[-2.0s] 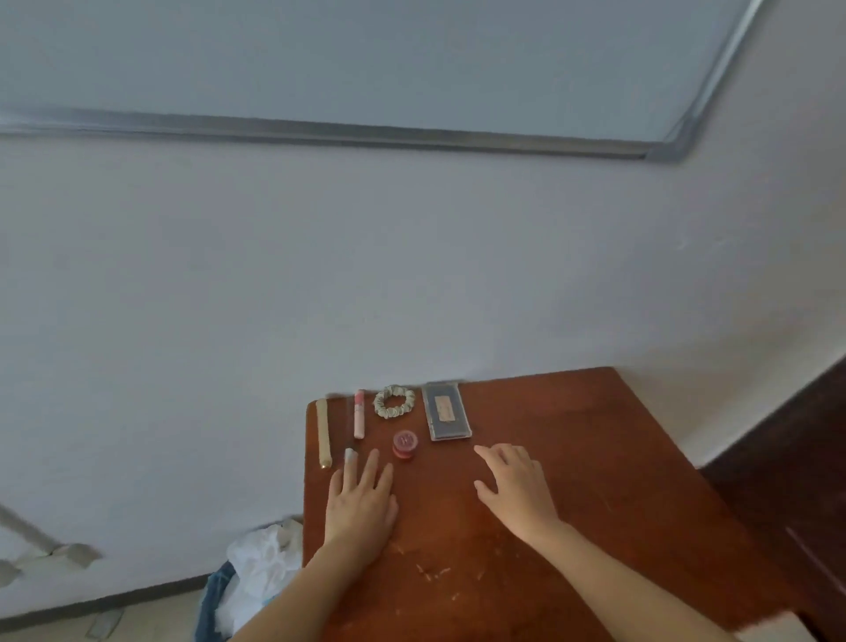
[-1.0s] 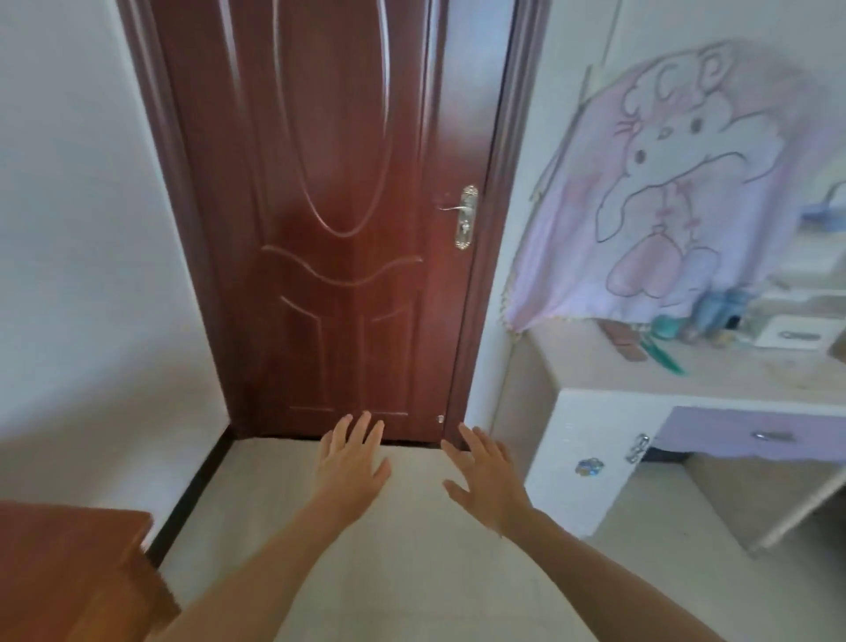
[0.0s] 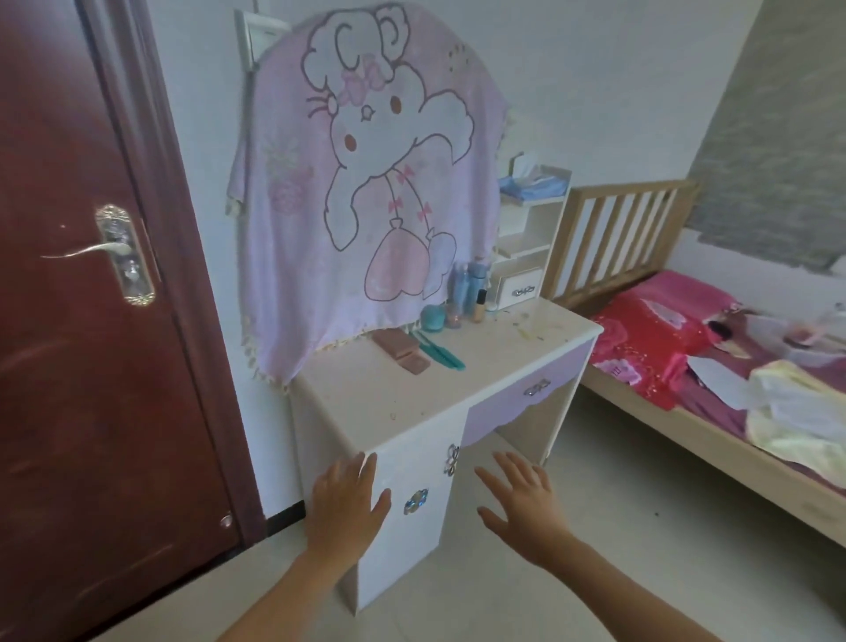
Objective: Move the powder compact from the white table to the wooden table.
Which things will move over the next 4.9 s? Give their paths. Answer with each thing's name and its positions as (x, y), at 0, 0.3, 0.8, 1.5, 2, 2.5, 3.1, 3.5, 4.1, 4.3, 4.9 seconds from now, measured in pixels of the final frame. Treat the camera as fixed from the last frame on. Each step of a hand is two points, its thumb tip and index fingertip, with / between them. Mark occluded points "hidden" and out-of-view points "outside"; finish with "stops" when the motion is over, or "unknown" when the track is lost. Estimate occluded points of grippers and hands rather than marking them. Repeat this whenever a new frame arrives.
small clear square compact: (414, 363) (414, 363) (414, 363) (414, 363) (407, 363) (387, 371) (370, 369) (361, 388) (371, 525) outside hidden
pink rectangular compact: (394, 342) (394, 342) (394, 342) (394, 342) (394, 340) (390, 342) (385, 343) (363, 346) (335, 443) (335, 559) outside
left hand: (383, 495)/(369, 482) (429, 443)/(413, 433) (412, 392)/(399, 377) (416, 376)/(407, 365) (418, 370)/(403, 363) (406, 384)/(383, 369) (386, 382)/(363, 371) (369, 391)/(340, 388) (368, 521)/(321, 535) outside unknown
right hand: (478, 509)/(477, 475) (517, 442)/(514, 432) (492, 400)/(494, 407) (425, 344)/(418, 333) (402, 346)/(390, 335) (395, 358)/(382, 345) (398, 356)/(380, 340) (380, 356)/(357, 343) (362, 453)/(319, 445) (371, 565)/(309, 565) outside

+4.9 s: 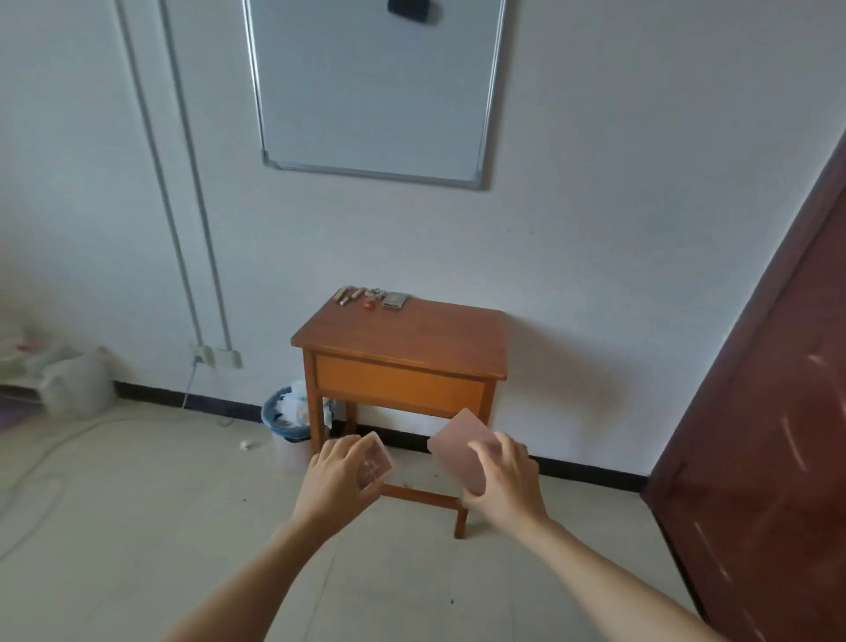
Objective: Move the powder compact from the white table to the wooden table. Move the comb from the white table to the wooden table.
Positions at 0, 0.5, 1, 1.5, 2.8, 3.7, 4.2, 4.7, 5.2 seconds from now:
small clear square compact: (370, 462) (342, 347) (319, 313) (357, 312) (358, 300) (348, 285) hidden hidden hidden
pink rectangular compact: (465, 449) (416, 338) (377, 313) (414, 312) (408, 286) (395, 271) hidden hidden hidden
left hand: (388, 477)/(380, 432) (351, 358)/(342, 331) (328, 322)/(324, 305) (363, 319)/(364, 306) (361, 300)/(368, 294) (396, 283)/(405, 275) (493, 359)/(541, 366) (658, 535)/(685, 554) outside
right hand: (458, 487)/(468, 436) (408, 365)/(418, 337) (371, 331)/(385, 314) (407, 328)/(422, 318) (408, 290)/(421, 290) (421, 305)/(435, 305) (516, 414)/(542, 423) outside outside

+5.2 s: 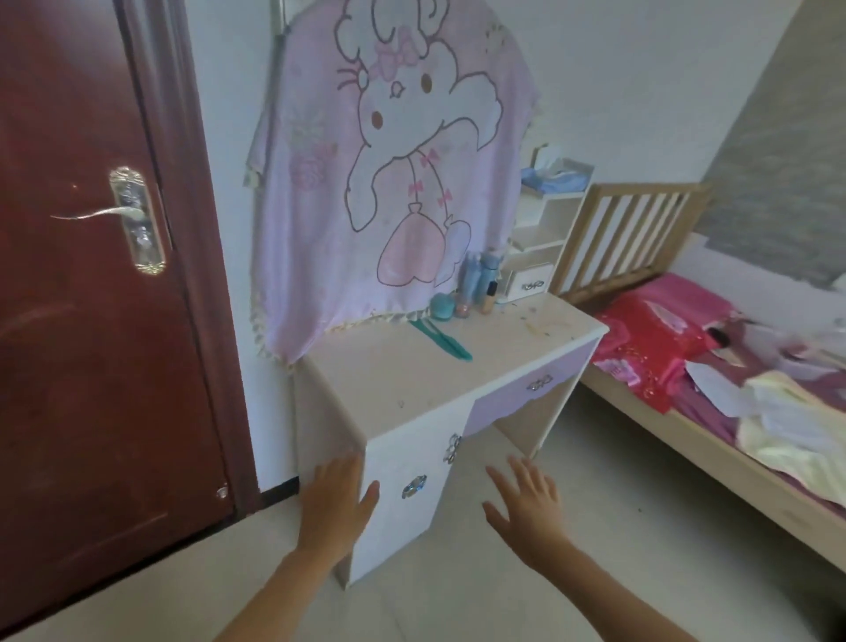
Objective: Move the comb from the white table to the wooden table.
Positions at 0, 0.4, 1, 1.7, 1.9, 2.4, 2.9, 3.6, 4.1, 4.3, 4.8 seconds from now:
teal wide-tooth comb: (439, 340) (439, 340) (439, 340) (439, 340) (439, 340) (439, 340) (440, 339) (434, 333) (414, 361) (403, 383) (414, 631)
teal tail comb: (448, 339) (448, 339) (448, 339) (448, 339) (448, 339) (446, 336) (462, 332) (474, 324) (441, 343) (424, 352) (413, 476)
left hand: (372, 488)/(360, 475) (447, 427)/(436, 426) (456, 377)/(443, 363) (442, 340)/(430, 333) (445, 346)/(432, 341) (444, 349)/(431, 349) (459, 336)/(440, 337) (452, 340)/(429, 333) (445, 372)/(424, 369) (437, 392)/(412, 391) (473, 605)/outside
right hand: (490, 473)/(490, 474) (531, 444)/(536, 432) (520, 386)/(518, 390) (469, 362)/(467, 348) (458, 341)/(453, 331) (461, 346)/(451, 339) (481, 338)/(467, 322) (490, 330)/(475, 314) (464, 348)/(444, 337) (447, 355)/(426, 344) (438, 464)/(403, 456)

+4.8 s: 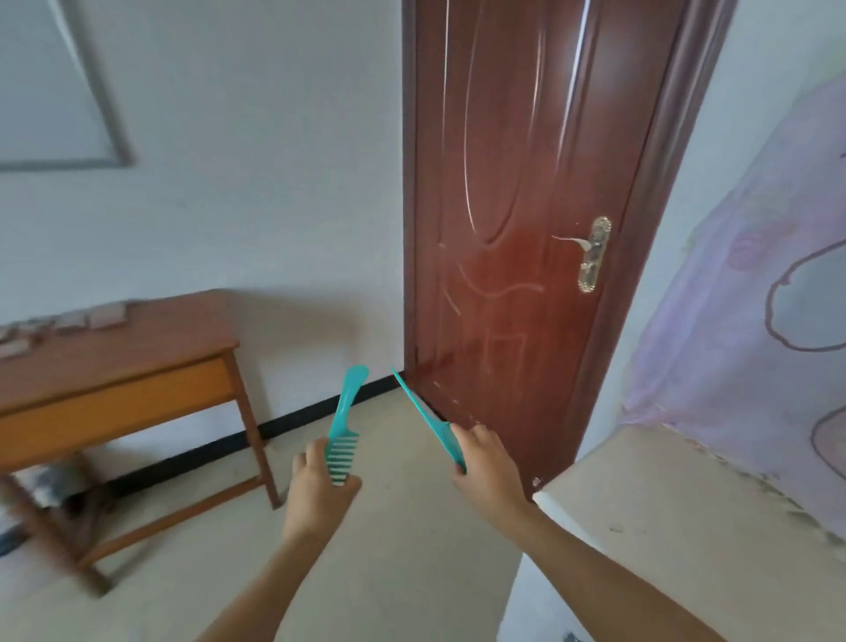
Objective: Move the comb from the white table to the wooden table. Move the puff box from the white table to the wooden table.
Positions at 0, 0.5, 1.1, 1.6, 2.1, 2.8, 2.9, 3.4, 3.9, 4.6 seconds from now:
teal wide-tooth comb: (342, 428) (47, 478) (28, 361) (34, 338) (111, 315) (138, 312) stops
teal tail comb: (435, 424) (184, 427) (111, 333) (93, 324) (155, 316) (168, 308) (164, 308) (151, 312) stops
left hand: (352, 475)/(328, 439) (85, 520)/(35, 500) (60, 380)/(15, 369) (51, 355)/(20, 342) (113, 325)/(103, 318) (149, 316)/(137, 316) (149, 314)/(136, 316) (112, 329)/(109, 326) (103, 319)/(109, 312) (200, 318)/(225, 318)
right hand: (457, 455)/(451, 416) (208, 453)/(196, 412) (132, 353)/(125, 325) (102, 338)/(101, 320) (152, 325)/(159, 315) (170, 312)/(175, 306) (165, 313)/(170, 306) (146, 317)/(153, 315) (150, 305)/(160, 301) (225, 357)/(248, 368)

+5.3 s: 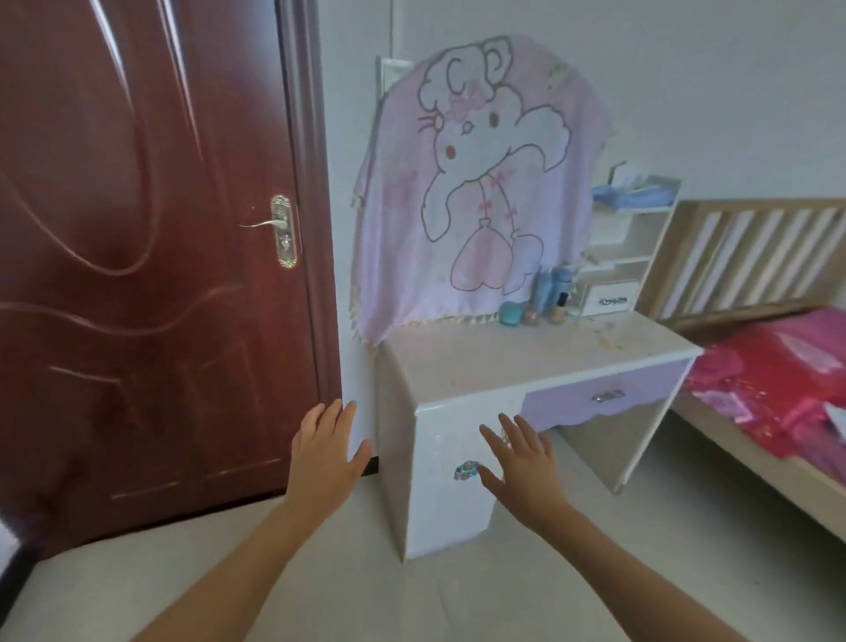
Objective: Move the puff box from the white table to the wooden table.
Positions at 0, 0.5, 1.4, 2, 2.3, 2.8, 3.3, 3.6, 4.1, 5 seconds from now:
teal round puff box: (510, 314) (510, 314) (510, 314) (510, 314) (510, 314) (511, 312) (508, 321) (504, 314) (489, 306) outside
pink round puff box: (531, 315) (531, 315) (531, 315) (531, 315) (531, 315) (524, 315) (524, 322) (525, 310) (518, 276) (606, 511)
left hand: (367, 437)/(352, 401) (452, 361)/(441, 338) (553, 325)/(538, 309) (525, 338)/(512, 321) (528, 337)/(518, 316) (522, 336)/(517, 313) (511, 326)/(502, 311) (512, 320)/(499, 303) (502, 310)/(479, 290) (669, 629)/outside
right hand: (481, 487)/(486, 453) (554, 386)/(557, 357) (617, 360)/(616, 338) (552, 328)/(549, 324) (536, 335)/(532, 314) (521, 318)/(520, 305) (527, 327)/(517, 312) (528, 317)/(516, 303) (519, 286)/(516, 277) (632, 550)/(583, 544)

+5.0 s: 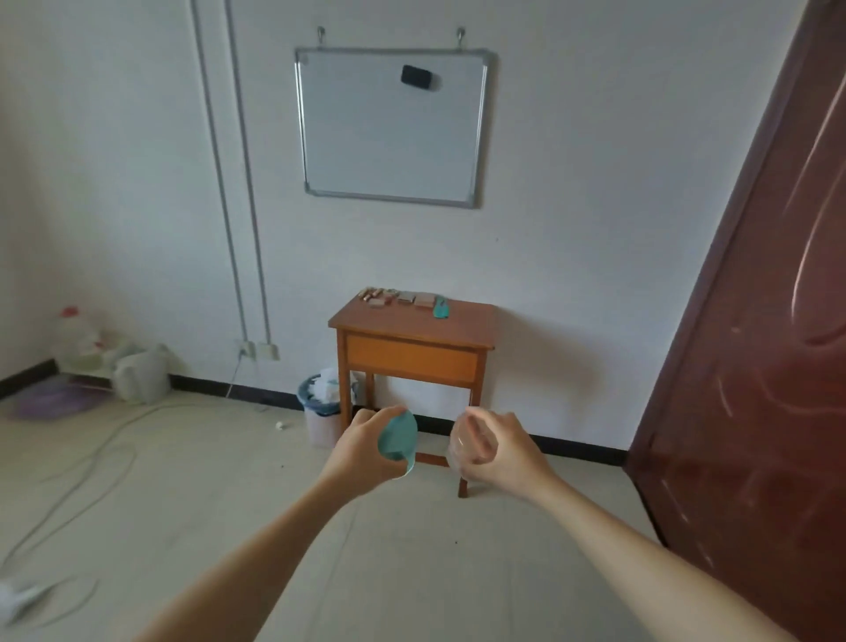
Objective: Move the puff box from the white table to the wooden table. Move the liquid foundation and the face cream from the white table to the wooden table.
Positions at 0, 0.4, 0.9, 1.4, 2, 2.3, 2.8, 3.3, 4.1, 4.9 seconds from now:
teal round puff box: (397, 439) (391, 382) (420, 342) (406, 296) (441, 291) (453, 285) (459, 288) (459, 283) (448, 271) hidden
pink round puff box: (472, 445) (452, 379) (467, 342) (442, 295) (467, 288) (472, 287) (471, 290) (472, 285) (459, 271) hidden
left hand: (408, 460)/(403, 404) (401, 396)/(392, 357) (428, 352)/(417, 328) (412, 306)/(408, 288) (445, 301)/(443, 289) (457, 294)/(452, 284) (464, 297)/(458, 288) (464, 293)/(459, 283) (500, 292)/(510, 283) (582, 404)/(615, 402)
right hand: (447, 462)/(459, 408) (435, 389)/(443, 357) (454, 352)/(460, 331) (435, 307)/(444, 291) (462, 302)/(473, 293) (466, 300)/(472, 292) (466, 303)/(470, 294) (472, 302)/(476, 292) (507, 314)/(529, 307) (552, 467)/(601, 479)

